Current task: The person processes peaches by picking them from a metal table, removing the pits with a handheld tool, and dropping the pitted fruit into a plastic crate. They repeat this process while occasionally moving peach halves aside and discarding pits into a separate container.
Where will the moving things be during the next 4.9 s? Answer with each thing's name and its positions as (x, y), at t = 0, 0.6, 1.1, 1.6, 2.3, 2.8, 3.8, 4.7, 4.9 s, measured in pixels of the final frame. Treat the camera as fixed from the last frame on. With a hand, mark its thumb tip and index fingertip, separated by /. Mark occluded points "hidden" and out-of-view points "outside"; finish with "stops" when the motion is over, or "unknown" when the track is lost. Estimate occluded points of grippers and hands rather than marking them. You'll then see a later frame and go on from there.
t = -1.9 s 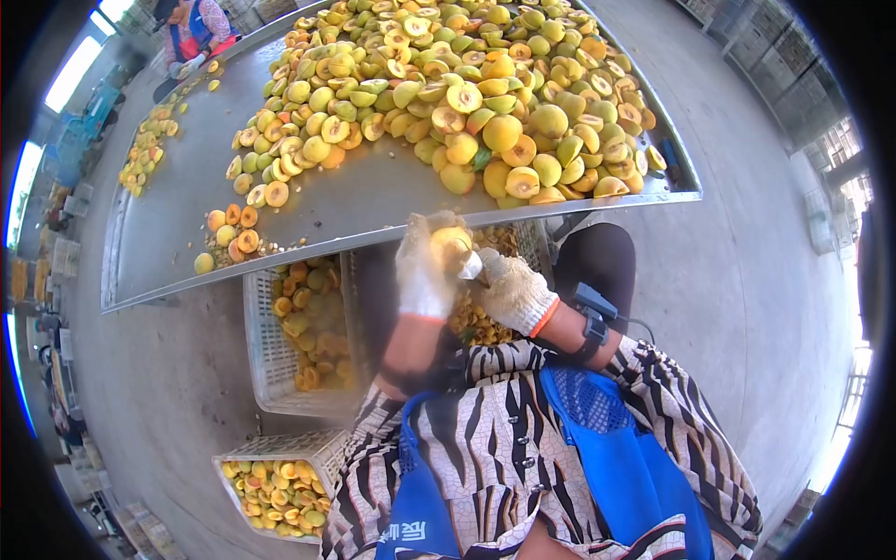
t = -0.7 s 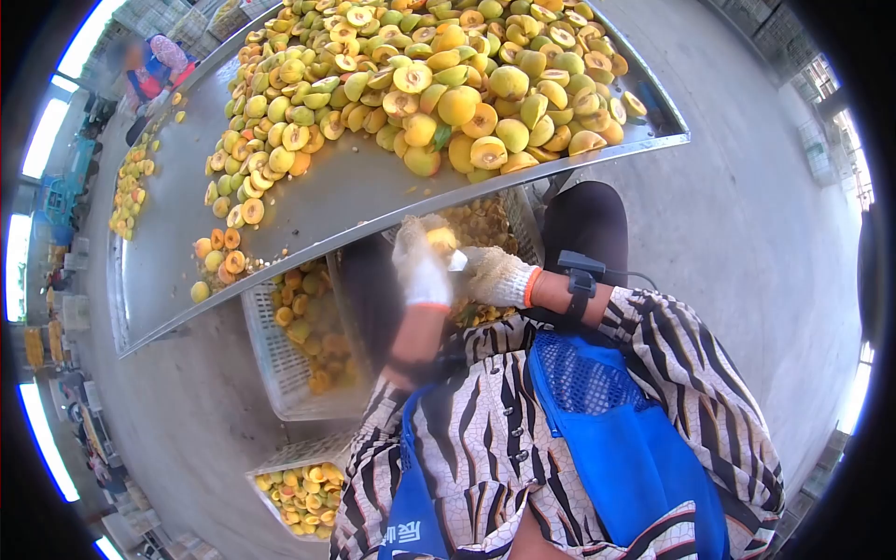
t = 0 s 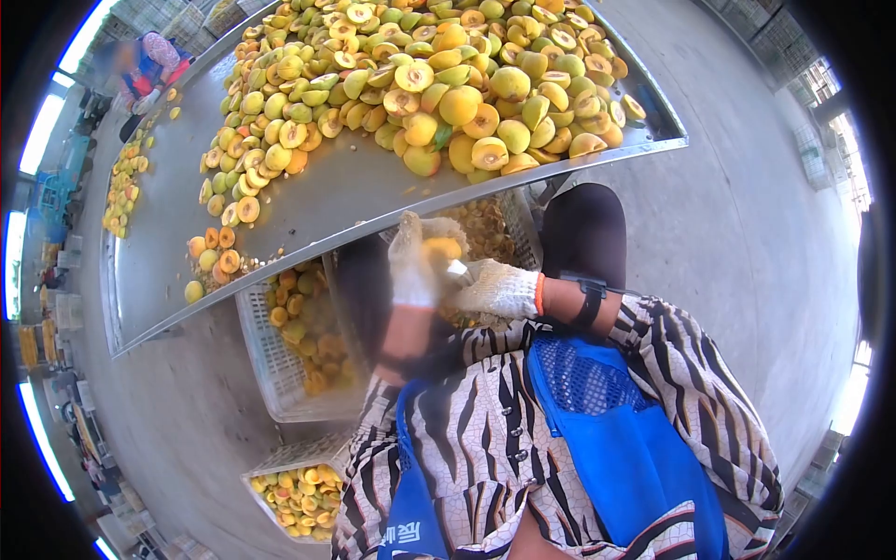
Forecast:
metal pitting tool with white handle: (458, 270) (456, 276) (443, 258) (466, 240) (471, 247) (478, 240) (493, 242) (453, 257) (462, 256)
yellow peach half: (442, 251) (440, 256) (419, 241) hidden hidden hidden hidden hidden hidden
yellow peach half: hidden hidden hidden hidden hidden hidden (378, 188) (432, 238) (441, 239)
left hand: (414, 217)/(441, 224) (407, 214)/(440, 234) (383, 212)/(416, 216) (284, 236)/(266, 234) (398, 161)/(386, 150) (368, 167)/(372, 159) (353, 174)/(370, 168) (403, 205)/(432, 213) (410, 202)/(438, 210)
right hand: (461, 306)/(456, 305) (476, 317)/(470, 315) (448, 281)/(447, 268) (465, 262)/(469, 252) (465, 260)/(463, 257) (464, 254)/(475, 250) (477, 262)/(483, 259) (462, 272)/(466, 260) (464, 276)/(466, 262)

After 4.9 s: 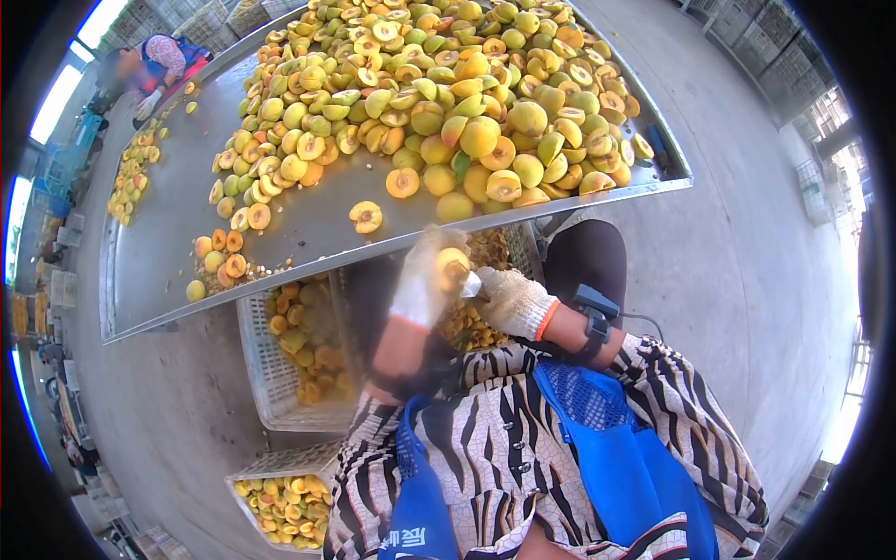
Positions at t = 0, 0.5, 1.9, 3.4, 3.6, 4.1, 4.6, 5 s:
metal pitting tool with white handle: (472, 284) (467, 281) (476, 295) (465, 284) (471, 284) (474, 297) (468, 312) (471, 316)
yellow peach half: (452, 266) (446, 260) (369, 278) hidden hidden hidden hidden hidden
yellow peach half: (365, 217) (365, 217) (365, 217) (448, 265) (454, 265) (460, 275) (458, 286) (457, 290)
left hand: (426, 228)/(452, 237) (411, 233)/(447, 240) (328, 258)/(357, 252) (417, 235)/(448, 235) (413, 234)/(452, 238) (421, 241)/(462, 252) (424, 245)/(454, 247) (430, 248)/(460, 265)
right hand: (472, 303)/(475, 290) (462, 308)/(455, 308) (476, 331)/(478, 327) (461, 304)/(466, 284) (465, 303)/(472, 289) (468, 318)/(465, 308) (464, 341)/(470, 349) (470, 340)/(478, 351)

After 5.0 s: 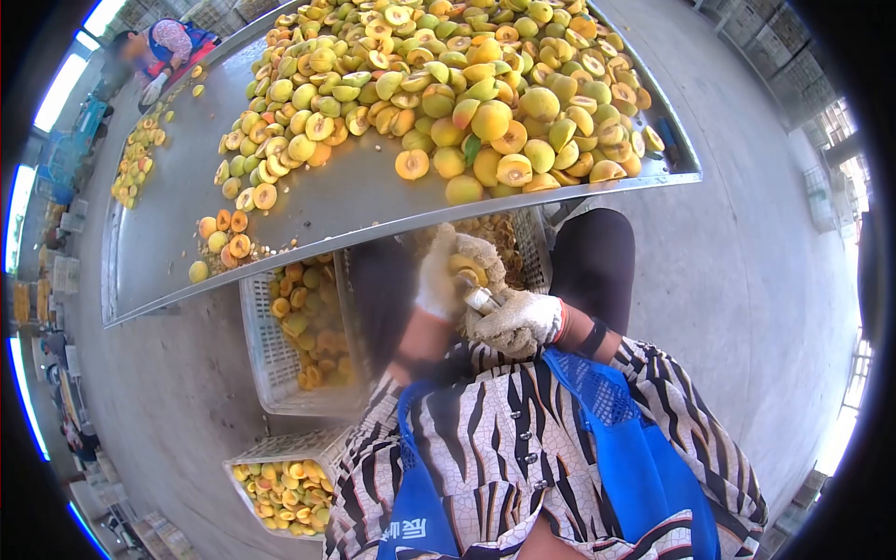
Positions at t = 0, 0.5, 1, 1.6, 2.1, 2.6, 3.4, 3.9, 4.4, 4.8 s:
metal pitting tool with white handle: (479, 298) (482, 263) (490, 262) (462, 262) (471, 286) (474, 294) (491, 264) (499, 261) (469, 259) (468, 271)
orange-yellow peach half: (412, 164) (412, 164) (420, 162) (438, 247) (455, 264) (462, 270) hidden hidden hidden hidden
yellow peach half: (449, 161) (449, 161) (449, 161) (449, 161) (449, 161) (449, 161) (449, 161) (445, 156) (438, 244) (450, 257)
left hand: (439, 229)/(469, 247) (318, 211)/(296, 203) (421, 156)/(408, 150) (401, 219)/(436, 218) (420, 222)/(458, 238) (437, 230)/(468, 245) (319, 228)/(303, 223) (454, 152)/(433, 147) (408, 218)/(436, 211) (430, 232)/(449, 228)
right hand: (478, 323)/(485, 334) (471, 287)/(473, 292) (476, 287)/(482, 291) (468, 280)/(465, 268) (472, 309)/(467, 301) (469, 324)/(473, 330) (489, 300)/(485, 300) (491, 286)/(485, 289) (470, 277)/(471, 269) (477, 304)/(475, 291)

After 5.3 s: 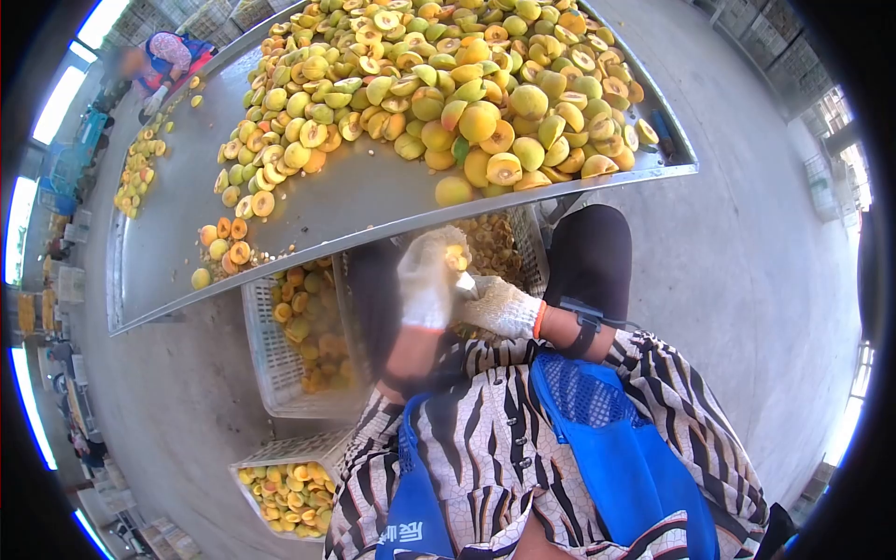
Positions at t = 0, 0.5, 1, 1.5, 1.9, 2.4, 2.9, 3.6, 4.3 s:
metal pitting tool with white handle: (466, 284) (470, 289) (481, 283) (486, 264) (494, 258) (458, 260) (481, 244) (482, 266) (462, 267)
yellow peach half: (456, 258) (460, 265) (405, 267) hidden hidden hidden hidden hidden hidden
yellow peach half with red blush: (454, 192) (454, 192) (454, 192) (453, 189) (423, 182) (421, 243) (451, 250) (477, 245) (444, 249)
left hand: (435, 237)/(448, 237) (443, 237)/(465, 245) (386, 235)/(402, 237) (460, 187)/(433, 164) (416, 171)/(417, 162) (390, 223)/(420, 215) (443, 235)/(463, 218) (466, 239)/(477, 230) (414, 228)/(432, 218)
right hand: (460, 308)/(453, 304) (462, 317)/(469, 324) (480, 294)/(487, 317) (475, 285)/(483, 295) (481, 287)/(485, 289) (454, 278)/(455, 268) (471, 256)/(476, 240) (486, 275)/(489, 255) (456, 288)/(464, 269)

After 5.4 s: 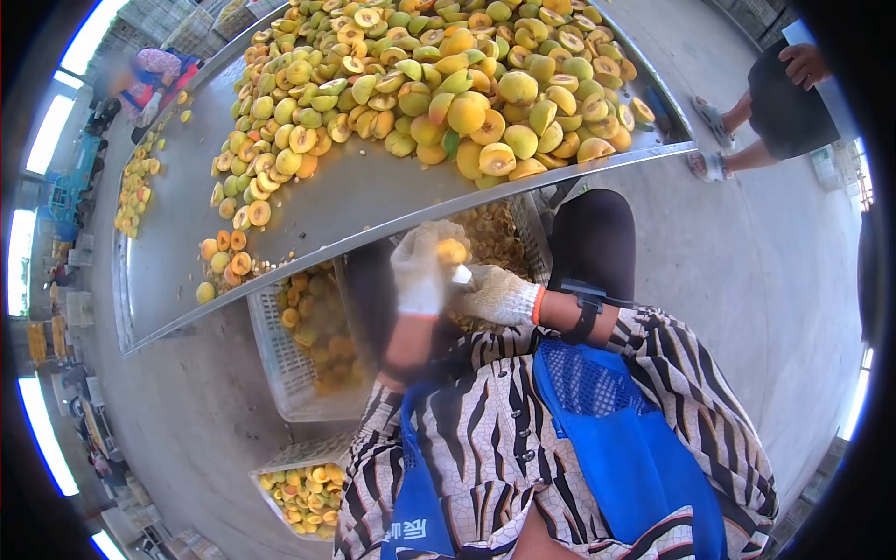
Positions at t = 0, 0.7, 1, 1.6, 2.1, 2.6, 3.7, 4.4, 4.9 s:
metal pitting tool with white handle: (462, 276) (459, 280) (460, 282) (463, 286) (462, 281) (468, 290) (463, 264) (469, 271) (469, 251)
yellow peach half with red blush: (451, 252) (450, 261) (451, 264) (453, 268) (454, 256) (461, 271) hidden hidden hidden
greenish-yellow peach half: (399, 143) (399, 143) (399, 143) (399, 143) (399, 143) (399, 143) (399, 143) (388, 177) (378, 210)
left hand: (428, 223)/(446, 227) (438, 232)/(455, 237) (438, 235)/(456, 238) (437, 238)/(458, 246) (426, 228)/(447, 230) (449, 237)/(467, 249) (297, 250)/(282, 247) (414, 176)/(399, 142) (344, 197)/(371, 187)
right hand: (460, 298)/(455, 295) (465, 307)/(465, 312) (464, 304)/(462, 304) (468, 318)/(468, 319) (459, 298)/(466, 284) (470, 326)/(471, 321) (468, 274)/(471, 277) (473, 283)/(475, 272) (463, 265)/(468, 255)

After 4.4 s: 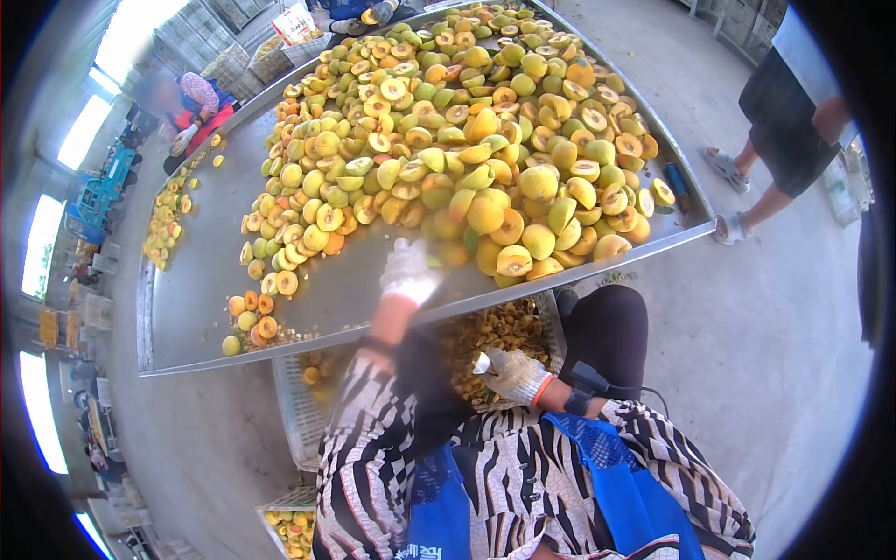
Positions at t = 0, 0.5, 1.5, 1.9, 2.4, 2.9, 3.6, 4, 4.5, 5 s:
metal pitting tool with white handle: (482, 364) (481, 355) (467, 372) (473, 372) (476, 368) (479, 374) (477, 376) (471, 382) (469, 388) (461, 378)
greenish-yellow peach half: (408, 274) (397, 308) (454, 353) (460, 354) (459, 350) (466, 356) (465, 356) (460, 363) (466, 364) (445, 347)
left hand: (435, 273)/(421, 236) (367, 297)/(392, 289) (432, 333)/(442, 335) (441, 335)/(451, 335) (442, 336)/(454, 336) (448, 340)/(458, 341) (444, 331)/(463, 336) (445, 340)/(464, 345) (454, 337)/(472, 344) (411, 320)/(436, 321)
right hand: (484, 376)/(487, 365) (473, 369)/(480, 357) (466, 392)/(465, 376) (483, 394)/(481, 384) (482, 380)/(483, 370) (483, 394)/(484, 389) (470, 400)/(470, 399) (469, 407)/(471, 408) (464, 415)/(470, 419) (458, 394)/(458, 382)

